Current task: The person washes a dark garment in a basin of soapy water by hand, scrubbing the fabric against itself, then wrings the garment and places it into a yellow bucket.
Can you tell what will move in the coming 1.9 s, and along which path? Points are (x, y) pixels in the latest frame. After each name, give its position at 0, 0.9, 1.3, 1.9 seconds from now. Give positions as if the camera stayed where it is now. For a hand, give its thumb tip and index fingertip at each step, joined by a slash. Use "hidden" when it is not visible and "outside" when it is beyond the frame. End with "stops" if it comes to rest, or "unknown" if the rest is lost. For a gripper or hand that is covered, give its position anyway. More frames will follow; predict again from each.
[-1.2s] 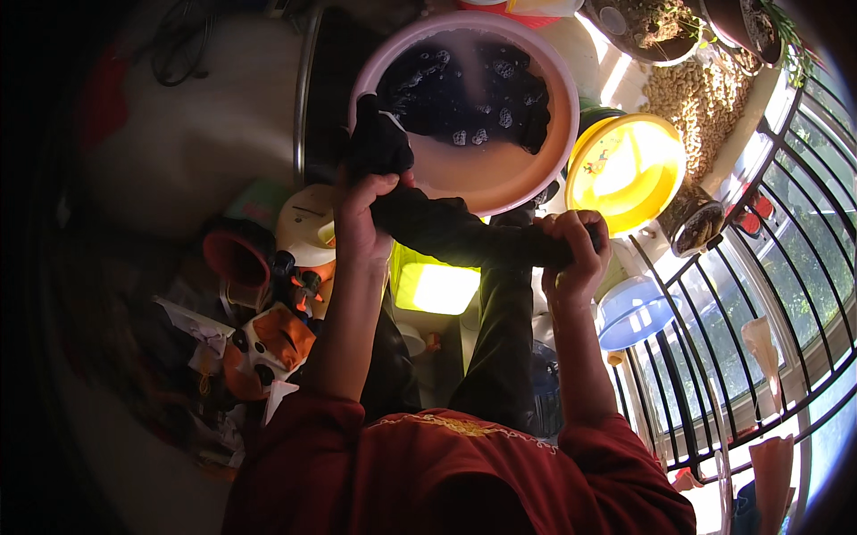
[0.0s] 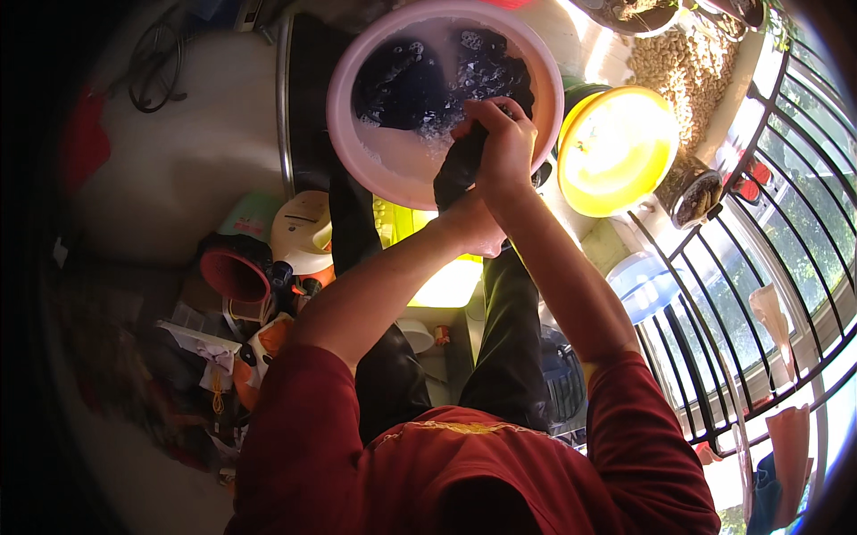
dark wet garment: (462, 167) (604, 223) (658, 220) (589, 159)
left hand: (499, 237)/(518, 222) (592, 211)/(567, 163) (633, 200)/(623, 167) (579, 181)/(574, 156)
right hand: (474, 102)/(477, 106) (666, 218)/(650, 203) (698, 231)/(685, 211) (627, 154)/(620, 166)

